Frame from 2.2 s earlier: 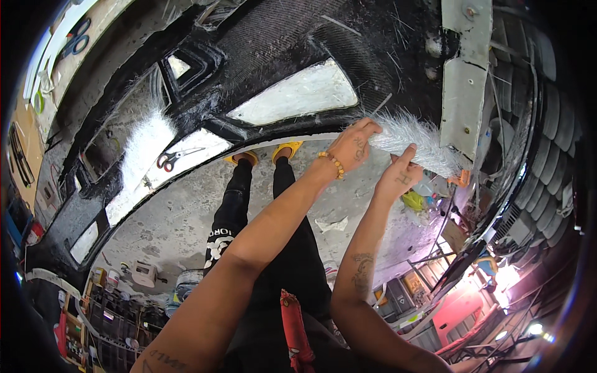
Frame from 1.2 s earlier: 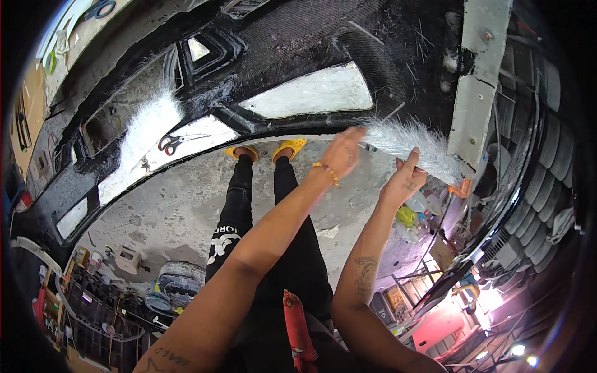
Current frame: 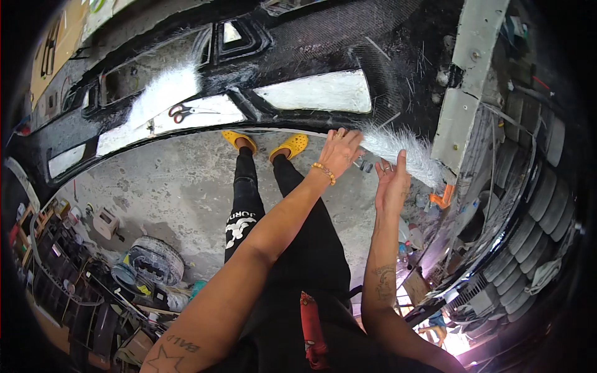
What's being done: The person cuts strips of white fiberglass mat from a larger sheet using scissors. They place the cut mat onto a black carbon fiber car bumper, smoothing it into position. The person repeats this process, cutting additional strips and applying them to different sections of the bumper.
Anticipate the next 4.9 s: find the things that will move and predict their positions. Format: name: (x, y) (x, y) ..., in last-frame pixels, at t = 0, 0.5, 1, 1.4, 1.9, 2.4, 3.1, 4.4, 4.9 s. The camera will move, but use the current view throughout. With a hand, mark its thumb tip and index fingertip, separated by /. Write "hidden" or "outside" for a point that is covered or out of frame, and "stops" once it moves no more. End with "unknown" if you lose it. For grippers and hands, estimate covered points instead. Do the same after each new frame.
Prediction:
scissors with red and black handles: (187, 113) (187, 113) (187, 113) (187, 113) (187, 113) (187, 113) (191, 112) (113, 132) (112, 139)
left hand: (360, 151)/(359, 140) (171, 184)/(169, 187) (132, 155)/(131, 154) (164, 213)/(163, 206) (117, 186)/(115, 178) (147, 134)/(148, 128) (181, 122)/(181, 115) (111, 145)/(110, 144) (109, 154)/(110, 151)
right hand: (402, 155)/(390, 154) (350, 232)/(347, 229) (263, 262)/(259, 254) (255, 281)/(254, 276) (266, 260)/(267, 253) (193, 185)/(195, 183) (214, 189)/(216, 187) (178, 106)/(182, 107) (154, 122)/(161, 127)

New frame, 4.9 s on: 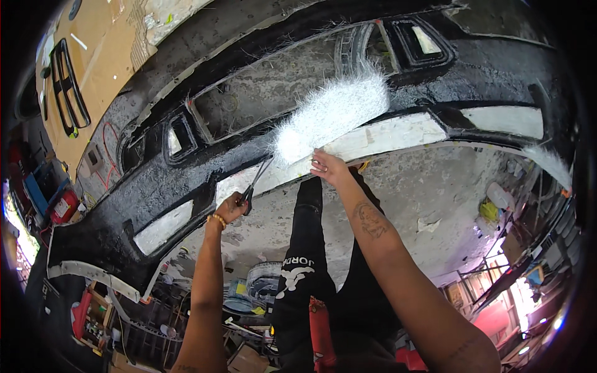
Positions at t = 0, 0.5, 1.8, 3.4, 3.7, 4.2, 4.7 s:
scissors with red and black handles: (252, 186) (247, 207) (293, 140) (295, 129) (304, 137) (290, 164) (293, 176)
frayed white fiberglass sheet: (331, 117) (331, 124) (345, 143) (400, 130) (441, 123) (414, 120) (400, 113)
left hand: (247, 205)/(242, 201) (244, 223)/(246, 220) (277, 156)/(267, 148) (270, 147)/(273, 126) (286, 160)/(284, 142) (274, 180)/(273, 170) (281, 192)/(280, 187)
right hand: (315, 150)/(315, 152) (319, 155)/(318, 155) (329, 186)/(328, 187) (414, 169)/(422, 144) (453, 167)/(465, 149) (431, 152)/(443, 143) (403, 159)/(404, 153)

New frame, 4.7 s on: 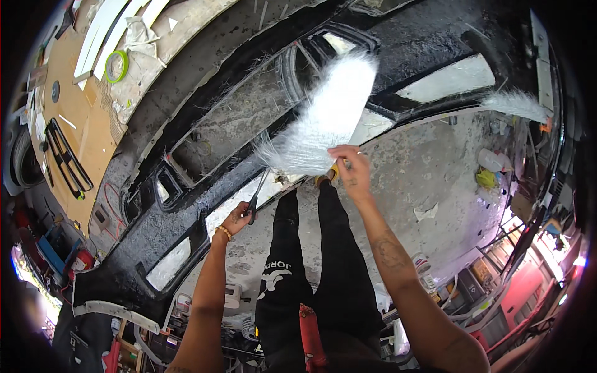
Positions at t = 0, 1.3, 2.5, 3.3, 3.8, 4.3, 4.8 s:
scissors with red and black handles: (256, 199) (277, 213) (291, 207) (293, 207) (296, 206) (300, 202) (302, 201)
frayed white fiberglass sheet: (326, 119) (318, 140) (319, 141) (318, 143) (318, 144) (318, 148) (318, 150)
left hand: (254, 214)/(253, 211) (273, 230)/(271, 228) (290, 225)/(290, 225) (290, 224)/(292, 220) (293, 221)/(296, 219) (294, 224)/(298, 221) (301, 216)/(301, 220)
right hand: (339, 159)/(336, 154) (309, 179)/(309, 174) (305, 186)/(309, 178) (305, 184)/(308, 177) (306, 187)/(309, 179) (311, 182)/(313, 177) (317, 174)/(320, 169)

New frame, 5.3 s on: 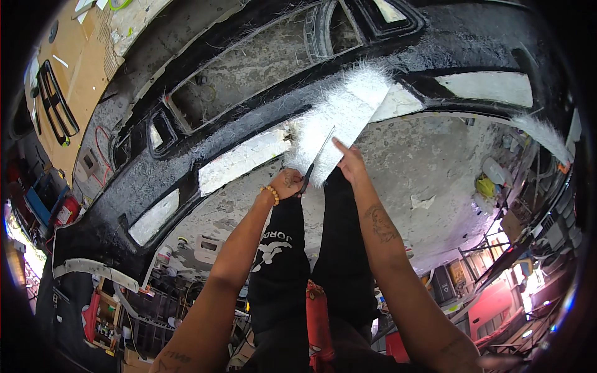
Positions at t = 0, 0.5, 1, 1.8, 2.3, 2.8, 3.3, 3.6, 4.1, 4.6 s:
scissors with red and black handles: (312, 167) (313, 164) (318, 160) (328, 151) (327, 146) (333, 139) (338, 133) (344, 127) (356, 122) (365, 126)
frayed white fiberglass sheet: (338, 117) (340, 121) (333, 126) (342, 118) (338, 115) (340, 110) (340, 110) (341, 106) (328, 109) (312, 95)
straight-cut fiberglass strip: hidden hidden hidden hidden hidden hidden hidden hidden (377, 117) (379, 132)
left hand: (304, 185)/(303, 187) (305, 182)/(302, 185) (310, 178)/(306, 181) (317, 168)/(312, 168) (315, 166)/(316, 166) (318, 162)/(319, 150) (328, 155)/(329, 148) (335, 147)/(336, 142) (350, 141)/(349, 139) (354, 146)/(350, 141)
right hand: (335, 141)/(336, 136) (341, 138)/(344, 133) (336, 143)/(338, 141) (352, 131)/(353, 128) (349, 129)/(349, 127) (360, 116)/(363, 113) (355, 121)/(359, 119) (357, 121)/(360, 120) (362, 125)/(361, 126) (365, 141)/(366, 142)

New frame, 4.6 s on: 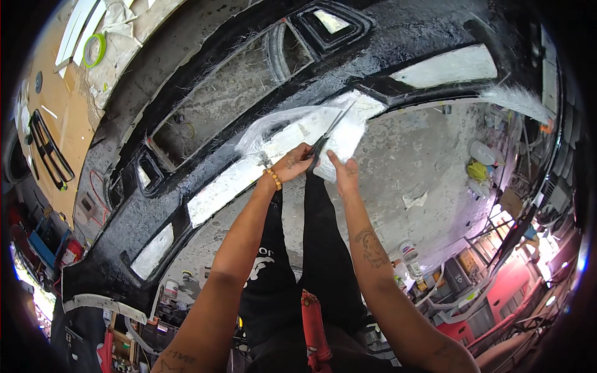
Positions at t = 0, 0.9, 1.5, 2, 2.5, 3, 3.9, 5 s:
scissors with red and black handles: (324, 139) (260, 162) (259, 156) stops
frayed white fiberglass sheet: (280, 123) (280, 123) (269, 113) (342, 110) (455, 133) (452, 139) (451, 98) (476, 116)
straight-cut fiberglass strip: (343, 142) (372, 55) (360, 36) stops
left hand: (319, 160)/(315, 156) (254, 161)/(251, 160) (235, 141)/(225, 143) (372, 152)/(375, 136) (467, 186)/(468, 164) (445, 134)/(437, 127) (420, 115)/(422, 111) (460, 137)/(455, 105)
right hand: (330, 153)/(334, 153) (403, 46)/(398, 45) (302, 147)/(307, 141) (382, 107)/(350, 114) (454, 117)/(433, 115) (466, 145)/(447, 134) (496, 104)/(491, 97) (510, 123)/(514, 97)

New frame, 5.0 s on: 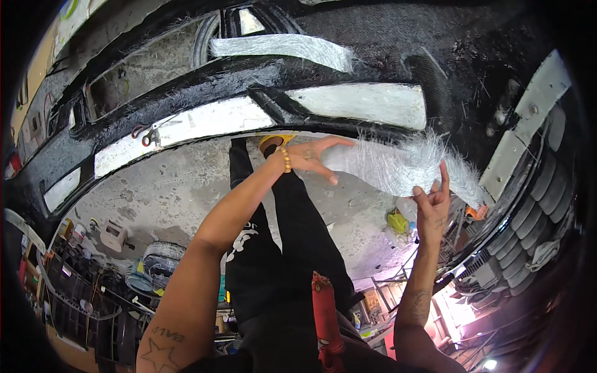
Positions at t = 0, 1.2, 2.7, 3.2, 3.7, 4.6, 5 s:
frayed white fiberglass sheet: (384, 168) (346, 172) (334, 148) (383, 140) stops
left hand: (337, 182)/(352, 146) (322, 165)/(314, 169) (275, 136)/(279, 125) (358, 140)/(349, 131) (354, 134)/(337, 125) (381, 157)/(385, 145) (381, 152)/(384, 144)
right hand: (415, 190)/(440, 162) (377, 165)/(373, 158) (328, 153)/(326, 148) (411, 150)/(418, 148) (406, 147)/(414, 145) (406, 147)/(415, 144) (398, 163)/(399, 152)

